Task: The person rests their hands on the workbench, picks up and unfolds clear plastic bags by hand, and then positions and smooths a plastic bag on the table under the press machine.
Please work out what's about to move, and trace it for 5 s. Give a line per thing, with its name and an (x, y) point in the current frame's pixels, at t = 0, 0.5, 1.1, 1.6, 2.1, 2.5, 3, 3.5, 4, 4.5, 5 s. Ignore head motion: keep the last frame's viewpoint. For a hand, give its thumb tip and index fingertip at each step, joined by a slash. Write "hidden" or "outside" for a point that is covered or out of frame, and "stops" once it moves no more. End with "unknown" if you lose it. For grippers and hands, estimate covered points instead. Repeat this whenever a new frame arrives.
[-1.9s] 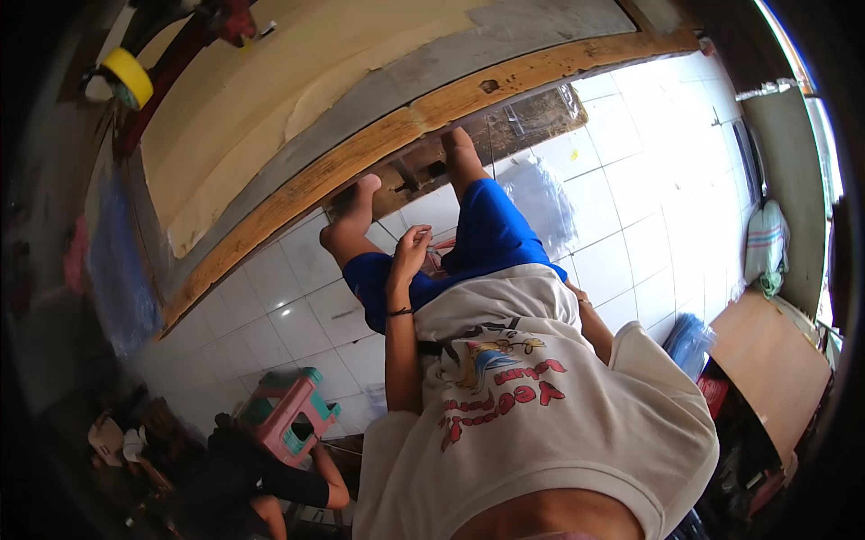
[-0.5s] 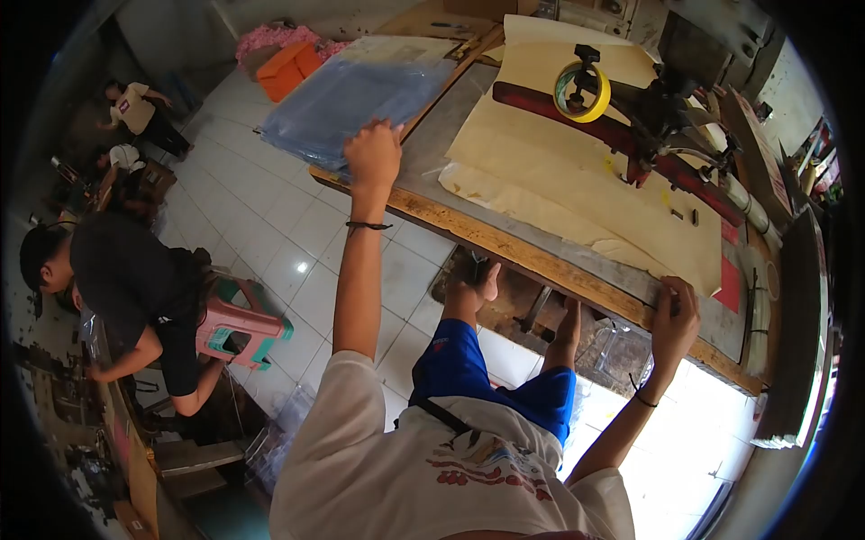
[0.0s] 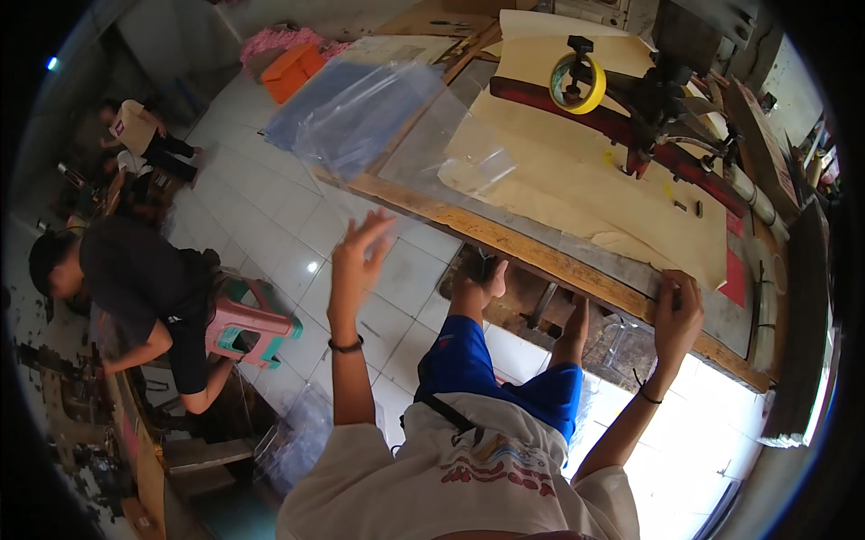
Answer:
clear plastic bag: (399, 142) (430, 183) (480, 206) (487, 196) (483, 191) (488, 193) (495, 185) (497, 179) (507, 194) (503, 185) (479, 197)
left hand: (387, 236)/(390, 215) (409, 272)/(417, 261) (418, 278)/(417, 256) (414, 249)/(415, 241) (416, 256)/(420, 236) (424, 273)/(422, 240) (421, 255)/(406, 211) (411, 226)/(408, 206) (426, 232)/(419, 219) (425, 231)/(415, 217) (420, 240)/(376, 215)
right hand: (671, 283)/(669, 274) (657, 285)/(660, 271) (562, 280)/(563, 227) (569, 266)/(565, 230) (580, 229)/(571, 229) (580, 236)/(570, 222) (579, 221)/(573, 218) (578, 224)/(571, 215) (648, 224)/(657, 191) (634, 209)/(643, 178) (619, 206)/(629, 181)

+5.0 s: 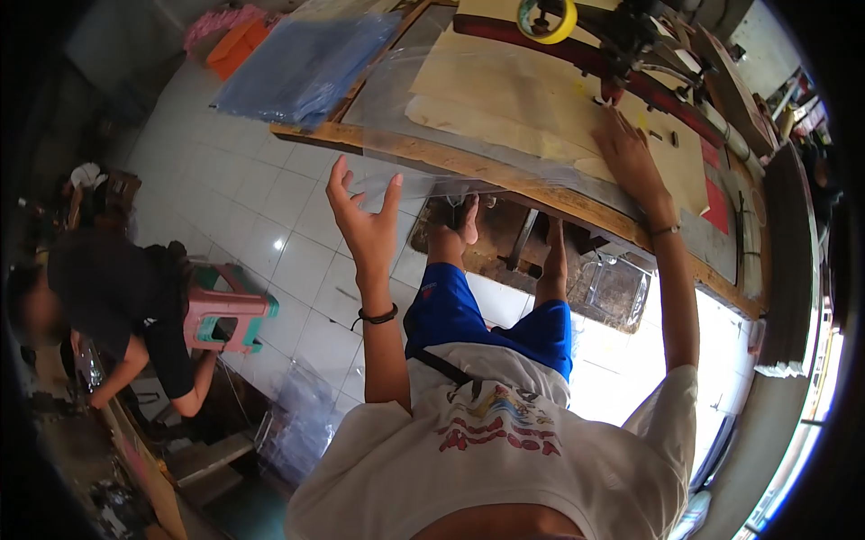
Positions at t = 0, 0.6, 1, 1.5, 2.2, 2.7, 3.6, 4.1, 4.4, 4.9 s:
clear plastic bag: (453, 128) (462, 124) (480, 123) (493, 132) (488, 135) (475, 134) (480, 143) (474, 142) (486, 143) (492, 133)
left hand: (395, 179)/(344, 159) (398, 177)/(367, 151) (402, 175)/(382, 157) (416, 175)/(419, 196) (421, 170)/(418, 184) (419, 182)/(419, 190) (423, 202)/(422, 203) (426, 206)/(422, 204) (441, 204)/(420, 175) (564, 160)/(565, 152)
right hand: (596, 134)/(603, 111) (558, 174)/(583, 144) (550, 183)/(590, 148) (572, 179)/(604, 155) (573, 177)/(609, 153) (569, 165)/(596, 156) (585, 168)/(587, 171) (577, 157)/(585, 153) (577, 168)/(581, 166) (577, 175)/(582, 169)

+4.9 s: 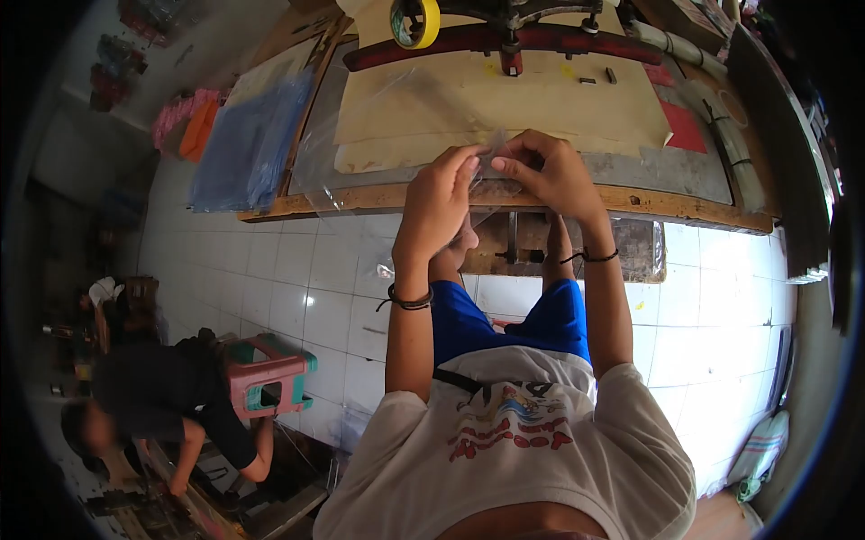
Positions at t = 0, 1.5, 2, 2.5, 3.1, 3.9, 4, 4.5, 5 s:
clear plastic bag: (399, 162) (395, 168) (396, 179) (402, 168) (406, 152) (403, 144) (404, 141) (396, 157) (412, 170)
left hand: (476, 158)/(479, 147) (462, 206)/(461, 190) (370, 267)/(381, 259) (375, 234)/(403, 257) (400, 235)/(405, 209) (460, 199)/(458, 161) (459, 198)/(460, 161) (410, 224)/(367, 204) (390, 255)/(411, 265)
right hand: (497, 166)/(506, 155) (510, 153)/(514, 145) (505, 149)/(506, 141) (513, 143)/(533, 108) (523, 134)/(516, 105) (477, 195)/(491, 128) (479, 191)/(497, 122) (481, 186)/(481, 132) (472, 233)/(453, 181)

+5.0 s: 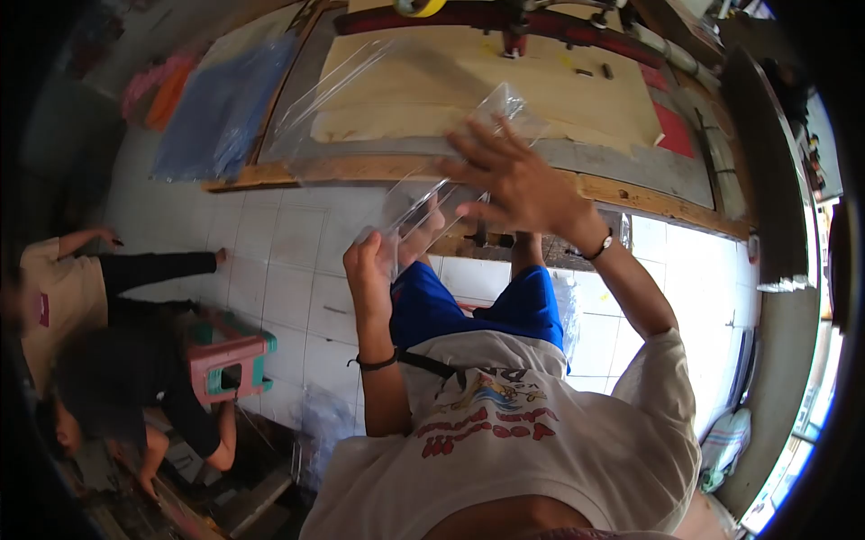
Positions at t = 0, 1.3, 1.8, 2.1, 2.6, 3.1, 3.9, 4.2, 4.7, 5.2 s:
clear plastic bag: (399, 142) (414, 130) (406, 144) (400, 150) (401, 150) (396, 157) (401, 155) (406, 147) (381, 236) (301, 331)
left hand: (366, 232)/(388, 244) (445, 204)/(473, 205) (453, 246)/(476, 238) (451, 232)/(462, 208) (452, 227)/(466, 205) (447, 248)/(465, 224) (418, 267)/(437, 244) (402, 253)/(423, 245) (409, 256)/(421, 245) (280, 206)/(276, 156)
right hand: (460, 213)/(443, 156) (474, 191)/(461, 142) (487, 135)/(498, 89) (485, 133)/(494, 85) (474, 161)/(479, 113) (516, 111)/(524, 89) (520, 123)/(534, 110) (527, 138)/(546, 123) (462, 306)/(454, 262) (436, 420)/(400, 426)

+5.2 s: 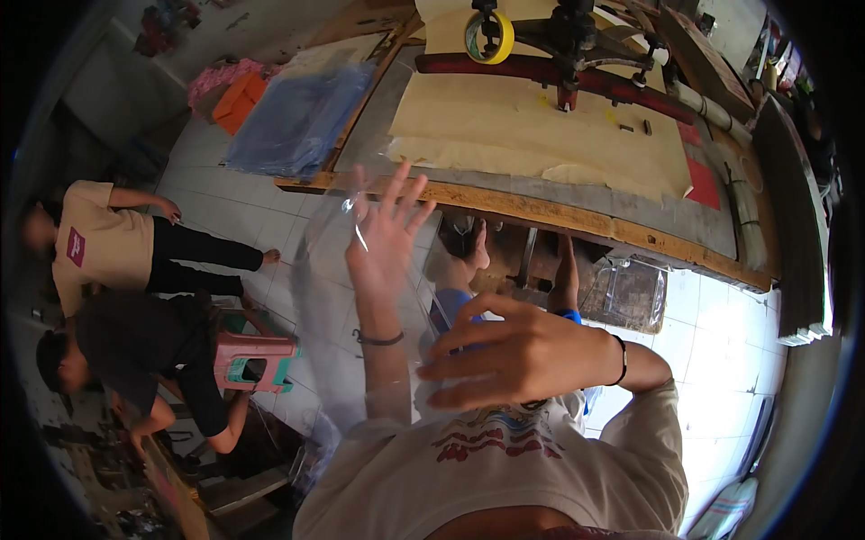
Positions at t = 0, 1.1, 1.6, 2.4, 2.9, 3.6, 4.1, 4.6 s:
clear plastic bag: (365, 304) (435, 213) (494, 159) (515, 132) (537, 117) (539, 120) stops
left hand: (365, 204)/(363, 164) (397, 276)/(473, 263) (450, 234)/(427, 197) (448, 121)/(438, 107) (475, 94)/(471, 87) stops
right hand: (465, 400)/(434, 397) (517, 173)/(517, 173) (585, 150)/(586, 130) (595, 134)/(594, 120) (614, 129)/(613, 119) (613, 131)/(610, 126) stops

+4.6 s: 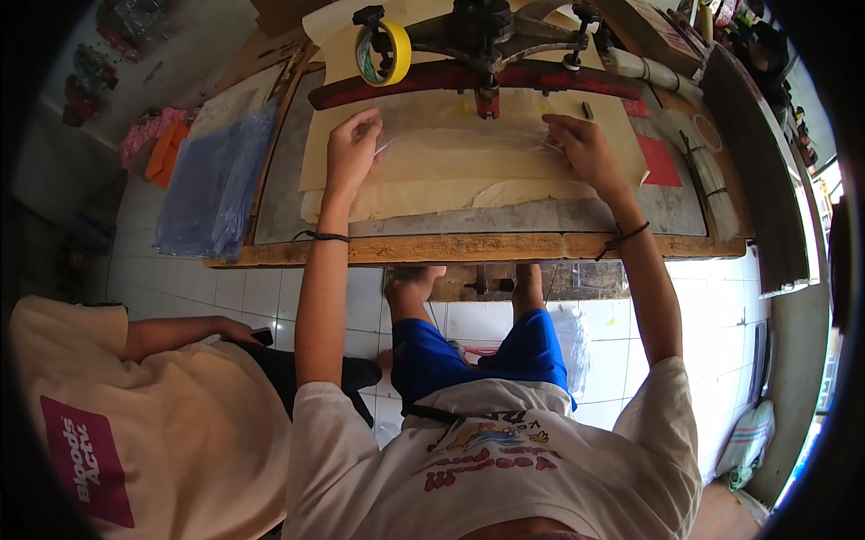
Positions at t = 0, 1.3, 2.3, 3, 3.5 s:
clear plastic bag: (464, 135) (458, 137) (467, 133) (480, 127) (490, 120)
left hand: (378, 122)/(380, 111) (374, 119)/(373, 113) (383, 139)/(400, 123) (419, 150)/(410, 116) (411, 136)/(411, 106)
right hand: (554, 127)/(545, 121) (548, 130)/(538, 129) (556, 131)/(542, 131) (574, 120)/(563, 111) (575, 116)/(572, 104)

